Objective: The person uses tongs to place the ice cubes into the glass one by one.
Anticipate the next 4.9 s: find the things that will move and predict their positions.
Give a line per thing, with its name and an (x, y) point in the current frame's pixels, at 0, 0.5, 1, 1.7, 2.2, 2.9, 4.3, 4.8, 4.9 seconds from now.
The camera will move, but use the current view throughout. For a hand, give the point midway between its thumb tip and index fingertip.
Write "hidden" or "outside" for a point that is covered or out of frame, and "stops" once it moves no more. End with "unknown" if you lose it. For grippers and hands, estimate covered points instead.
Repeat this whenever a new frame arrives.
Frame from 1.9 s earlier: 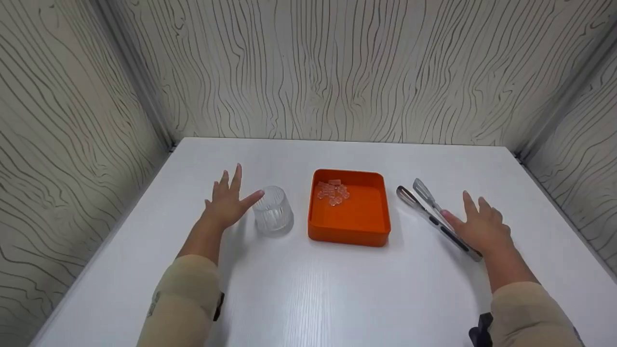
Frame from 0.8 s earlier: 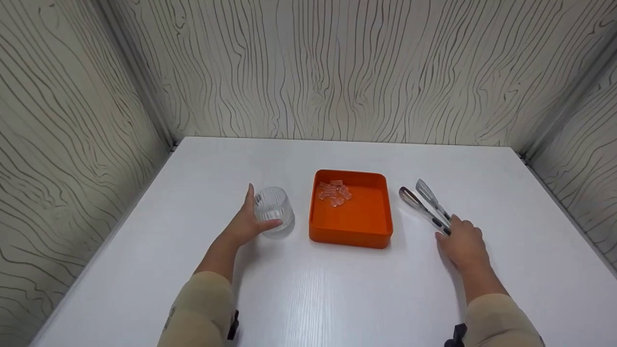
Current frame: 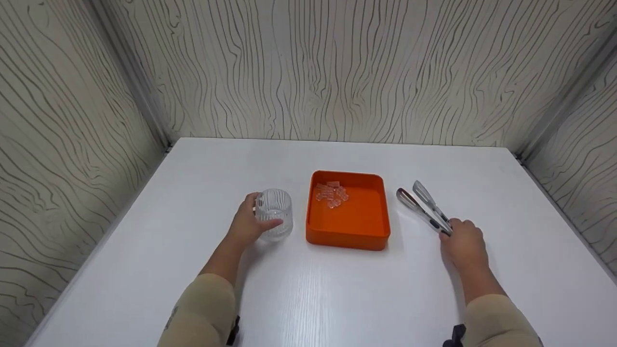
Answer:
ribbed clear glass mug: (274, 213) (275, 214) (274, 213) (270, 200) (291, 199) (327, 230) (340, 255) stops
metal tongs: (433, 216) (433, 214) (436, 214) (441, 208) (438, 197) (427, 197) (421, 200) stops
left hand: (281, 216) (282, 216) (280, 216) (275, 202) (296, 201) (334, 232) (349, 257) stops
right hand: (451, 238) (451, 237) (453, 235) (459, 229) (456, 217) (444, 215) (438, 216) (444, 213) (443, 212)

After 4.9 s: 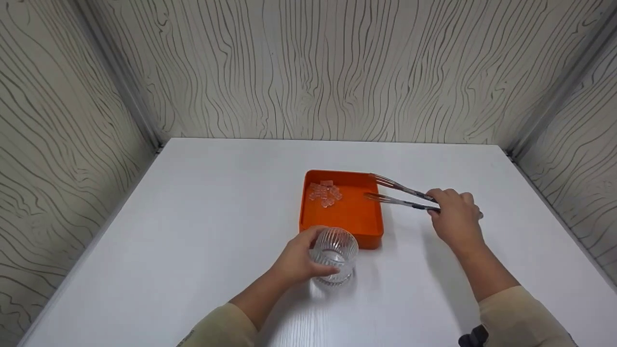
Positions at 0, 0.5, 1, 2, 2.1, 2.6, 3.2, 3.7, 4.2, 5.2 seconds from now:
metal tongs: (416, 200) (416, 198) (402, 197) (378, 203) (378, 203) (373, 203) (373, 202) (379, 201) (387, 200) (400, 204)
right hand: (436, 210) (431, 209) (416, 209) (392, 214) (392, 214) (390, 210) (389, 210) (392, 212) (401, 210) (416, 216)

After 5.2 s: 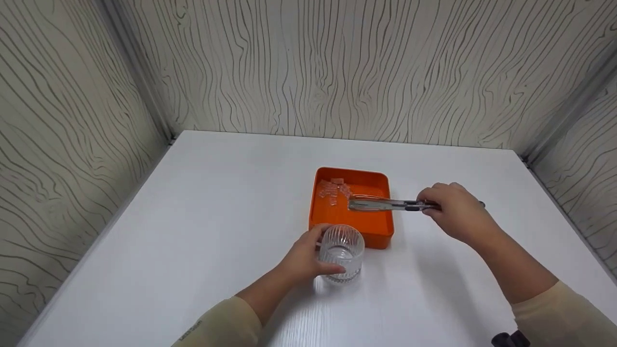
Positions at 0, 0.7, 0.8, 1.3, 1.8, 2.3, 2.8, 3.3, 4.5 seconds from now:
metal tongs: (412, 205) (402, 226) (400, 228) (399, 228) (399, 223) (403, 208) (391, 201) (383, 203) (377, 204)
clear ice cube: (352, 203) (341, 235) (341, 237) hidden hidden hidden hidden hidden hidden
right hand: (428, 218) (417, 237) (417, 239) (412, 239) (416, 231) (419, 219) (404, 213) (396, 214) (392, 215)

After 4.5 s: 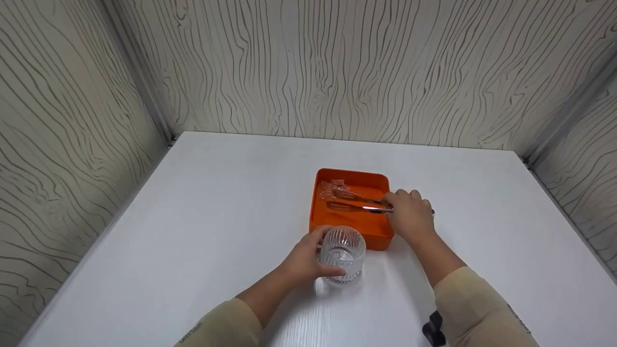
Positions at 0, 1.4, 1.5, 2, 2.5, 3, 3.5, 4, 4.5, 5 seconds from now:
metal tongs: (378, 205) (379, 206) (382, 205) (392, 201) (401, 201) (404, 211) (403, 226) (402, 228) (402, 227) (404, 222)
clear ice cube: (334, 203) (334, 201) (336, 198) (340, 192) (344, 193) (344, 208) (342, 229) hidden hidden hidden
right hand: (393, 216) (394, 215) (396, 213) (406, 212) (414, 214) (422, 223) (423, 235) (419, 238) (419, 237) (419, 232)

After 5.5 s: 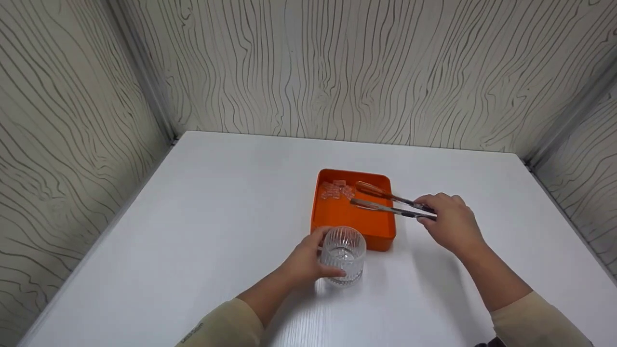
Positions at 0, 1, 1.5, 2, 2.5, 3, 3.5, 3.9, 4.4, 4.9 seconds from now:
metal tongs: (408, 207) (395, 204) (393, 204) (393, 204) (398, 202) (404, 200) (411, 199) (407, 201) (412, 207) (418, 225)
clear ice cube: (351, 196) (351, 196) (349, 195) (349, 196) (350, 193) (352, 190) (353, 186) (345, 190) (349, 195) (350, 219)
right hand: (425, 221) (409, 213) (406, 213) (406, 213) (411, 213) (418, 210) (423, 210) (422, 215) (429, 220) (433, 238)

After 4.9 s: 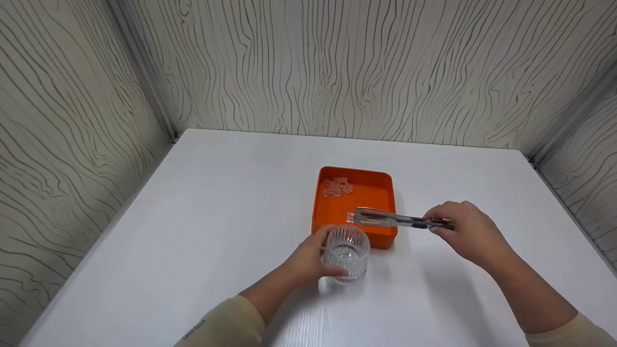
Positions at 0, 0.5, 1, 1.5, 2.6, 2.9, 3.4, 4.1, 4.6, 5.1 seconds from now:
metal tongs: (419, 223) (414, 231) (411, 227) (407, 211) (395, 197) (391, 197) (389, 196) (387, 198) (388, 199) (392, 198)
right hand: (435, 236) (430, 243) (425, 238) (424, 224) (408, 209) (406, 207) (405, 206) (402, 206) (403, 208) (407, 209)

